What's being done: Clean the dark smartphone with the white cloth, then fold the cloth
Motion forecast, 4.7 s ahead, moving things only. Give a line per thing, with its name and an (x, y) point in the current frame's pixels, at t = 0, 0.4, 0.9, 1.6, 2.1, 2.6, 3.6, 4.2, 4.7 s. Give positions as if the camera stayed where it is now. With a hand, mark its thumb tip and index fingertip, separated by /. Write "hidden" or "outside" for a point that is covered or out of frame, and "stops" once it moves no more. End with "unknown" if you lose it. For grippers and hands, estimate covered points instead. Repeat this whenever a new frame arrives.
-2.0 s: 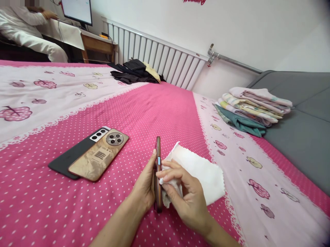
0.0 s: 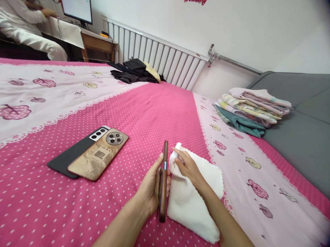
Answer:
dark smartphone with iridescent back: (163, 182) (161, 179) (162, 182) (151, 173) (152, 176) (161, 186) (164, 186) (168, 194) (163, 179)
white cloth: (194, 196) (189, 188) (186, 193) (181, 196) (181, 196) (183, 199) (184, 206) (193, 199) (183, 207)
left hand: (162, 156)/(169, 173) (159, 156)/(165, 171) (162, 154)/(169, 168) (149, 149)/(159, 156) (151, 149)/(163, 153) (164, 155)/(172, 166) (173, 161)/(176, 171) (182, 168)/(179, 176) (170, 157)/(166, 173)
right hand: (176, 158)/(173, 149) (194, 151)/(188, 143) (188, 165)/(188, 146) (174, 182)/(168, 166) (182, 171)/(170, 171) (183, 171)/(175, 170) (179, 181)/(173, 175) (196, 158)/(195, 152) (168, 228)/(155, 226)

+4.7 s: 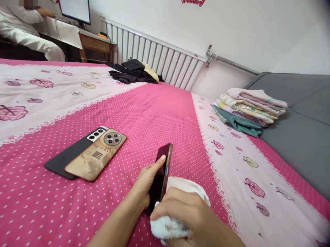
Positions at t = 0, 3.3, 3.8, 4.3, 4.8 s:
dark smartphone with iridescent back: (161, 178) (152, 185) (153, 186) (153, 187) (159, 193)
left hand: (168, 157)/(164, 173) (158, 159)/(174, 176) unknown
right hand: (165, 227)/(152, 225) (180, 167)/(175, 163) (179, 167)/(174, 163) (180, 164)/(176, 161) (184, 159)/(183, 154)

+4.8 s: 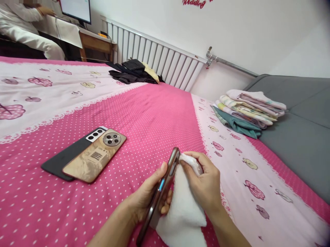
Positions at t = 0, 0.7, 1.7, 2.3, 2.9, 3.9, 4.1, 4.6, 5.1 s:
dark smartphone with iridescent back: (159, 196) (158, 189) (159, 195) (160, 195) (145, 172) (148, 220) outside outside outside
white cloth: (184, 206) (184, 209) (179, 220) (183, 215) (174, 228) outside outside outside outside
left hand: (164, 162)/(176, 192) (159, 156)/(179, 161) (159, 159)/(177, 163) (156, 158)/(174, 160) (129, 146)/(154, 144) (149, 180)/(168, 198) (141, 212)/(150, 222) outside unknown
right hand: (185, 161)/(184, 155) (179, 172)/(174, 165) (166, 188)/(158, 181) (176, 168)/(171, 163) (158, 211)/(146, 209) outside/(219, 246) outside outside outside

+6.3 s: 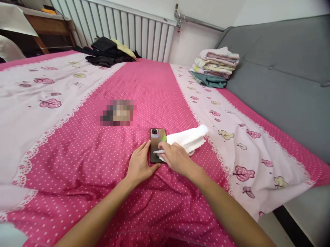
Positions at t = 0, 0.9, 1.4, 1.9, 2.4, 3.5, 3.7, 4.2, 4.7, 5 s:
white cloth: (185, 141) (185, 139) (188, 138) (189, 137) (186, 139) (190, 135) (190, 135) (188, 137) stops
right hand: (162, 153)/(159, 149) (165, 151)/(157, 147) (163, 134)/(159, 134) (161, 135)/(158, 135) (165, 156)/(159, 158) (163, 130)/(160, 132) (163, 130)/(160, 131) (162, 141)/(158, 142) (163, 156)/(158, 156) (162, 148)/(157, 145)

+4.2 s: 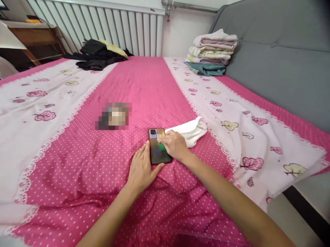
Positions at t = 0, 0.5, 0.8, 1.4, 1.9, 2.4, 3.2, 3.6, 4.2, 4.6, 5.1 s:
right hand: (161, 141)/(158, 143) (163, 157)/(158, 158) (162, 148)/(156, 146) (162, 138)/(157, 137) (161, 138)/(158, 137) (163, 145)/(159, 143) (162, 150)/(160, 152) stops

